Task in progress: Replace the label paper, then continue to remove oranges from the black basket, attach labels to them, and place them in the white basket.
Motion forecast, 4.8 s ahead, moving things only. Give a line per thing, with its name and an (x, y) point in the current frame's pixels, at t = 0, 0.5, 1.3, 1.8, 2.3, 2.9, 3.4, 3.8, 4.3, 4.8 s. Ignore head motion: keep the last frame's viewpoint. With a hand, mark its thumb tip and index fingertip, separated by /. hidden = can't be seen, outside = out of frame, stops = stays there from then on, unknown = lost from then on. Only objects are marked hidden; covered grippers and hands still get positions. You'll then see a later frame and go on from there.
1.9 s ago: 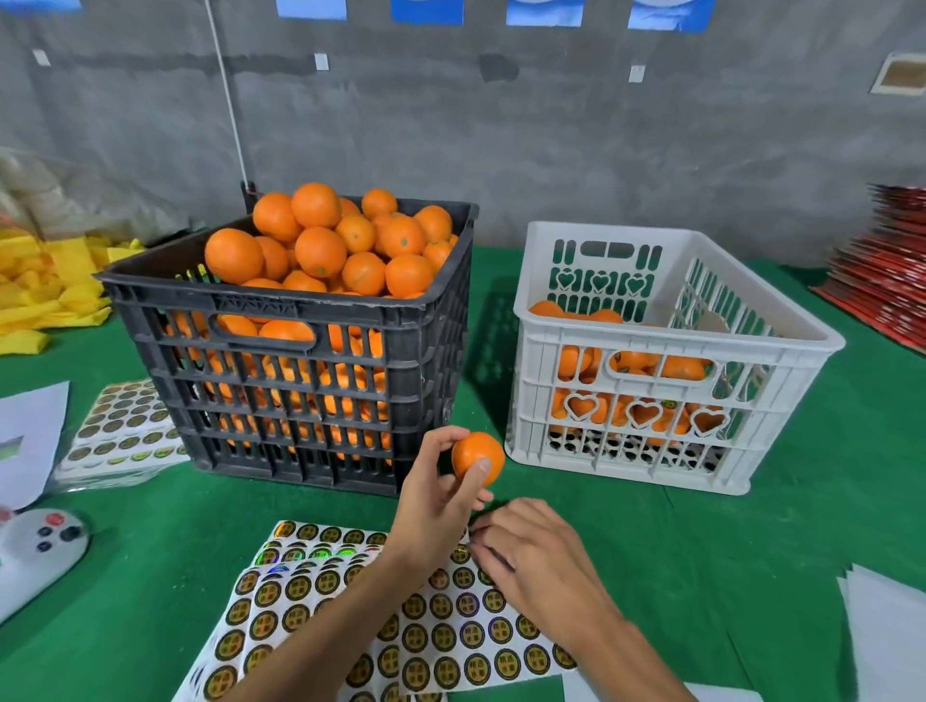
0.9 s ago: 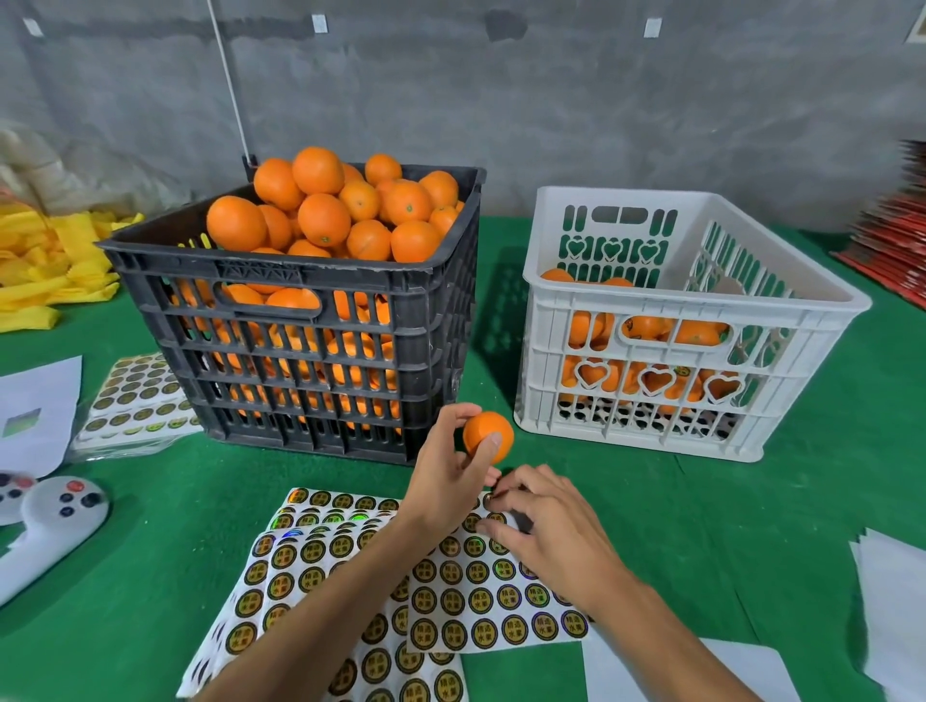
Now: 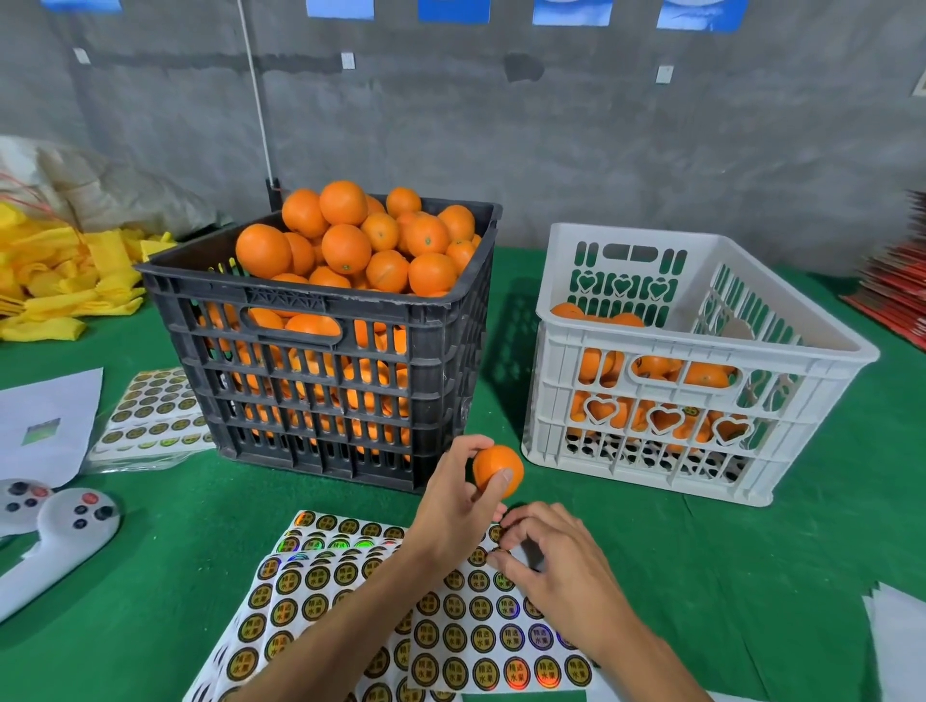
orange: (498, 470) (499, 454) (500, 457) (505, 463) (561, 298) hidden hidden hidden hidden hidden
orange: hidden hidden hidden hidden hidden hidden hidden hidden (421, 230) (516, 440)
sheet of round labels: (489, 615) (493, 615) (496, 609) (496, 609) (476, 583) (467, 552) (470, 576) (469, 573) (470, 574) (521, 566)
round label sticker: hidden hidden (529, 490) (532, 462) hidden hidden hidden hidden hidden hidden
left hand: (509, 472)/(495, 443) (509, 466)/(488, 429) (510, 466)/(491, 434) (517, 474)/(503, 439) (574, 311)/(560, 269) (553, 260)/(549, 235) (420, 328)/(371, 337) unknown
right hand: (485, 556)/(499, 547) (477, 545)/(485, 514) (538, 489)/(528, 495) (564, 470)/(532, 461) (496, 513)/(491, 494) (495, 509)/(488, 492) (493, 484)/(488, 477) (488, 488)/(485, 481) (480, 494)/(480, 479) (527, 494)/(524, 492)

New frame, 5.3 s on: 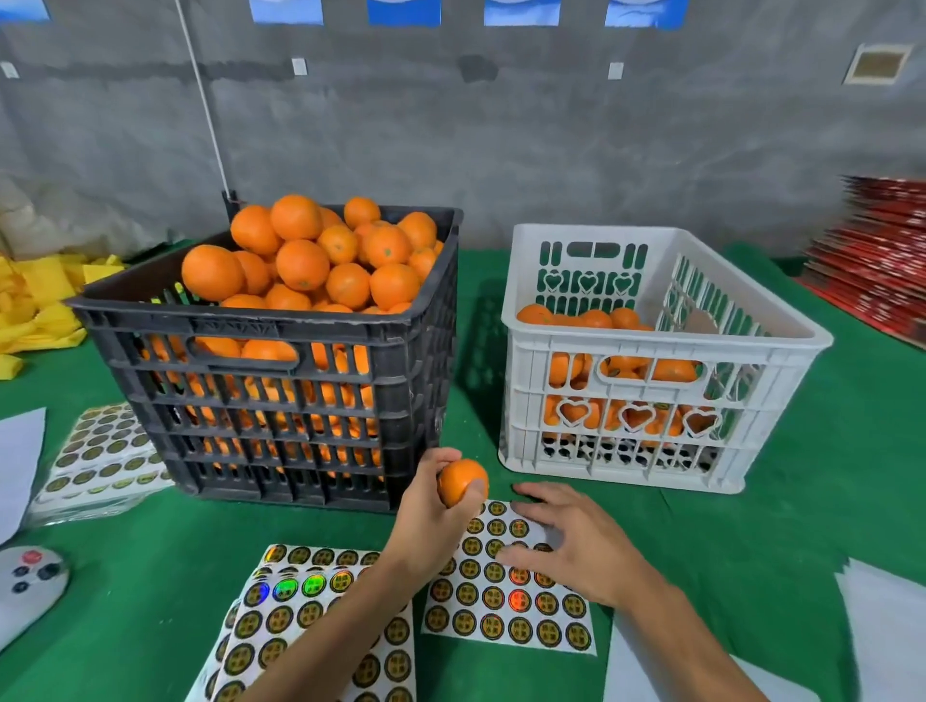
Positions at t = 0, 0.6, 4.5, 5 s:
left hand: (478, 482)/(460, 455) (479, 478)/(460, 454) (355, 297)/(357, 274) (501, 420)/(477, 343)
right hand: (502, 552)/(507, 499) (512, 517)/(503, 516) (483, 510)/(481, 484) (465, 533)/(482, 480)

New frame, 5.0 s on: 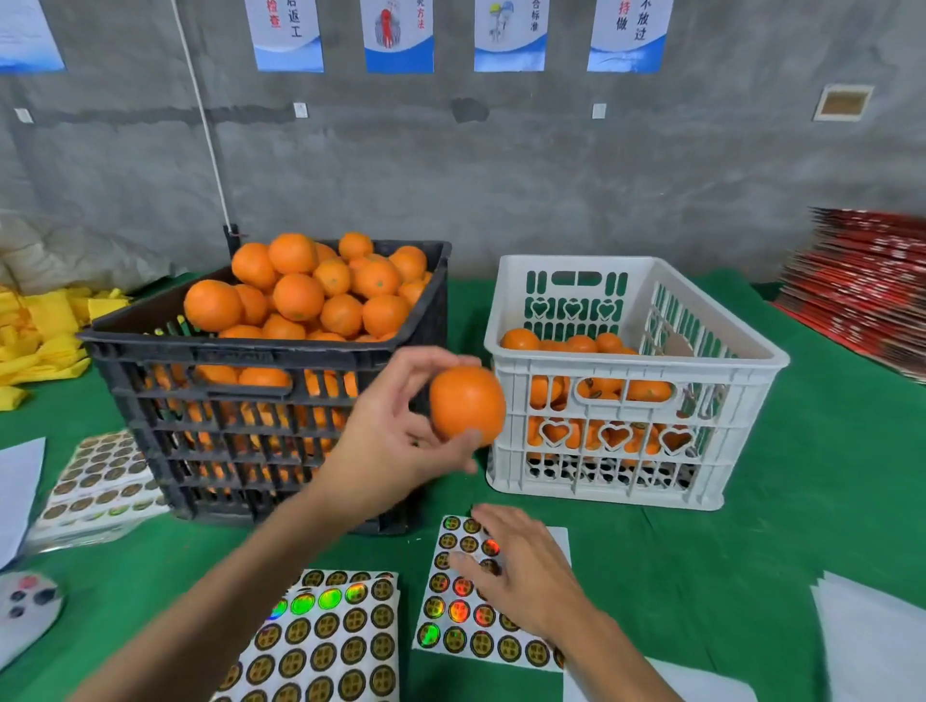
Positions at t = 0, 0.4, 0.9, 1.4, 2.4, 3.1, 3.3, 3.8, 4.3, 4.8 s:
orange: (466, 405) (455, 503) (464, 505) (462, 504) (457, 504) (465, 505) (467, 506) (457, 492) (502, 318) (524, 337)
sheet of round labels: (492, 593) (503, 585) (505, 587) (511, 581) (499, 572) stops
round label sticker: hidden hidden hidden hidden hidden (495, 499) (493, 498) (482, 483) hidden hidden
left hand: (478, 438)/(456, 367) (475, 513)/(449, 471) (480, 518)/(457, 471) (476, 515)/(456, 470) (472, 510)/(453, 470) (476, 514)/(459, 471) (477, 515)/(458, 471) (468, 502)/(447, 461) (527, 327)/(496, 282) (490, 277)/(491, 240)
right hand: (451, 551)/(470, 501) (459, 560)/(480, 515) (489, 540)/(494, 518) (492, 542)/(501, 504) (503, 543)/(491, 523) (519, 479)/(494, 486) (512, 487)/(489, 482) (503, 504)/(484, 479) (511, 505)/(493, 483) (507, 495)/(494, 470)

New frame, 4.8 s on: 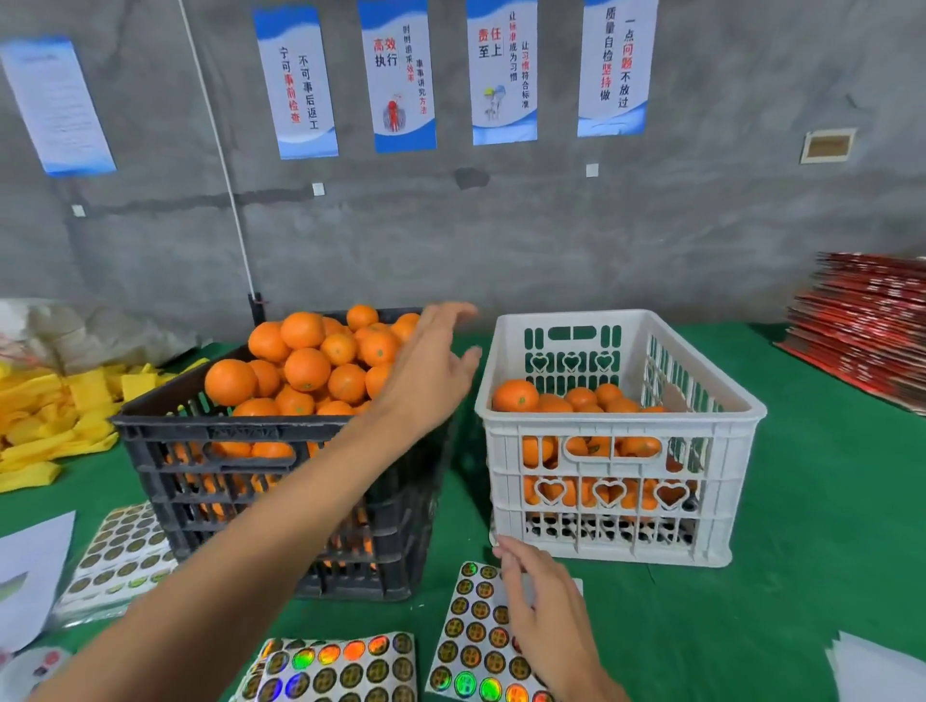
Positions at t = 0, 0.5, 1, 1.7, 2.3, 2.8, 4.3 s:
orange: hidden hidden hidden (340, 386) (478, 514) (480, 603) (465, 573)
sheet of round labels: (499, 637) (499, 637) (499, 637) (491, 641) (473, 637) (490, 651) (488, 639)
left hand: (473, 348)/(473, 316) (292, 434)/(281, 424) (294, 447)/(268, 444) (353, 397)/(341, 380) (485, 520)/(481, 474) (479, 578)/(486, 574) (450, 550)/(458, 553)
right hand: (502, 558)/(491, 532) (500, 560)/(495, 535) (498, 564)/(491, 541) (499, 566)/(488, 569) (510, 563)/(501, 589) (516, 589)/(520, 559) (519, 585)/(510, 584)

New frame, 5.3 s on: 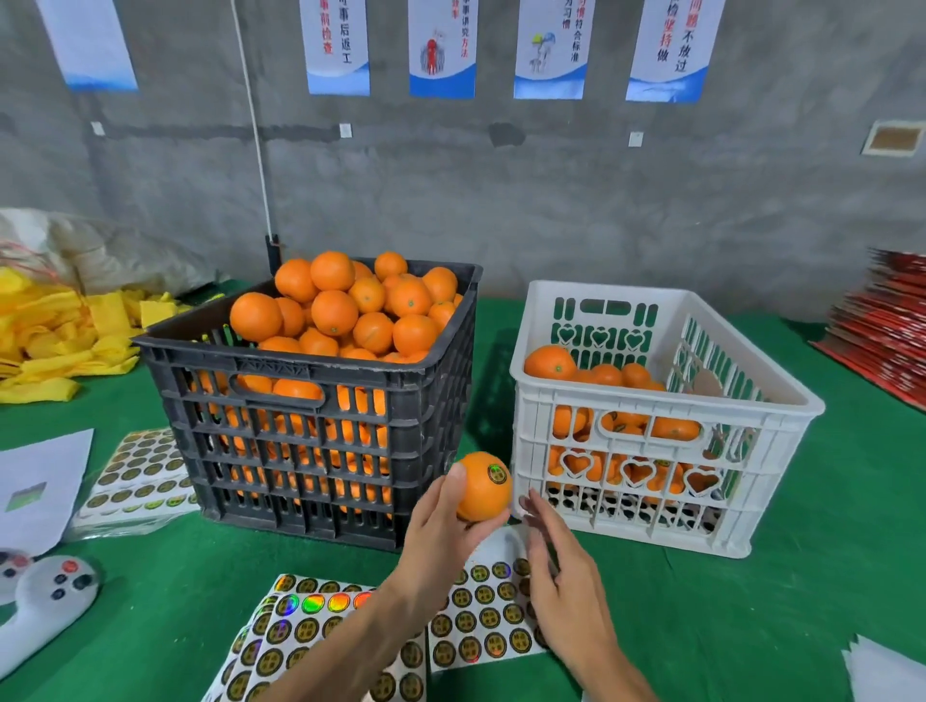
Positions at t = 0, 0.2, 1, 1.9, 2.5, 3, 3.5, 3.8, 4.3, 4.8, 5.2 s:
orange: (479, 486) (506, 399) hidden hidden hidden hidden hidden hidden hidden hidden hidden
orange: (408, 297) (408, 297) (408, 297) (408, 297) (421, 281) (524, 508) (494, 519) (482, 508) (490, 516) stops
sheet of round labels: (485, 601) (485, 601) (485, 601) (485, 601) (485, 601) (485, 613) (497, 586) stops
round label sticker: (498, 473) (541, 404) hidden hidden hidden hidden hidden hidden hidden hidden hidden
left hand: (467, 464)/(480, 472) (508, 393)/(492, 364) (394, 316)/(380, 313) (426, 344)/(397, 337) (447, 308)/(406, 270) (553, 556)/(540, 477) (522, 529)/(497, 505) (508, 509)/(485, 497) (517, 522)/(489, 501) stops
right hand: (533, 528)/(529, 486) (547, 514)/(547, 474) (514, 525)/(514, 485) (504, 529)/(516, 486) (502, 532)/(516, 486) (532, 535)/(519, 527) (530, 586)/(534, 533) (534, 583)/(535, 547) (538, 576)/(542, 537) (539, 570)/(540, 550) (538, 567)/(540, 542)

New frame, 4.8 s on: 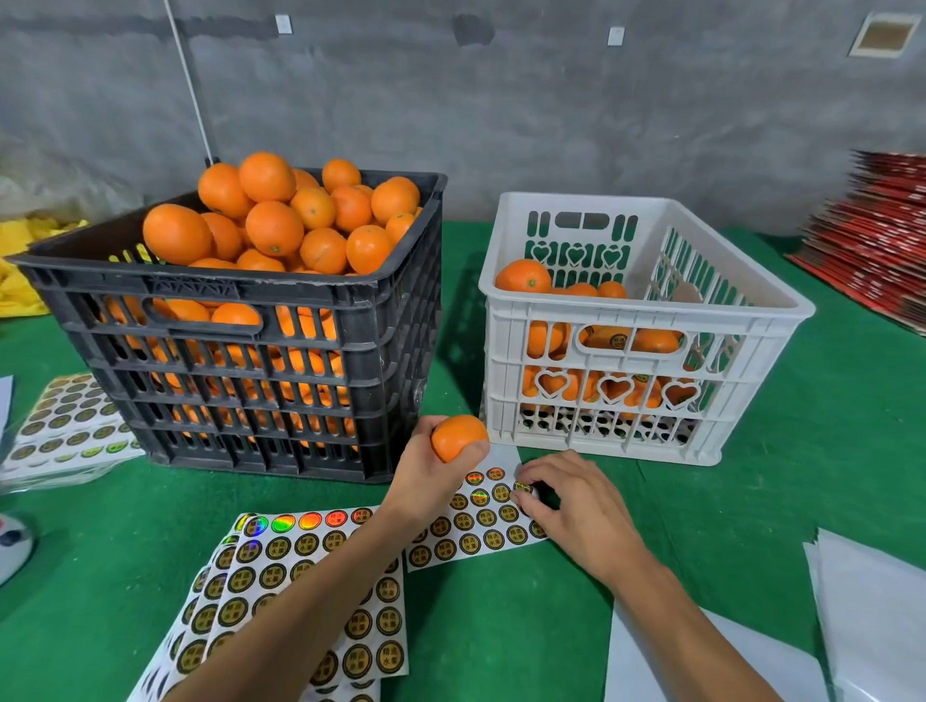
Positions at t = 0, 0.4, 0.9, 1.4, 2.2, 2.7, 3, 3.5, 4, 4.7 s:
orange: (460, 440) (460, 439) (461, 440) (458, 440) (479, 455) (467, 432) (489, 350) hidden hidden hidden
round label sticker: (524, 488) (524, 486) (520, 487) (514, 470) (506, 443) (487, 411) hidden hidden hidden hidden
left hand: (486, 444)/(461, 427) (487, 444)/(461, 426) (488, 443)/(461, 426) (485, 439)/(459, 424) (510, 473)/(481, 423) (500, 444)/(471, 395) (522, 358)/(519, 310) (592, 242)/(568, 206) (361, 276)/(344, 292) (372, 263)/(375, 232)
right hand: (514, 491)/(515, 471) (513, 488)/(515, 463) (518, 490)/(521, 474) (515, 485)/(516, 481) (507, 461)/(506, 428) (505, 476)/(494, 426) (505, 467)/(508, 422) (500, 468)/(508, 418) (493, 472)/(501, 424) (488, 475)/(499, 425)

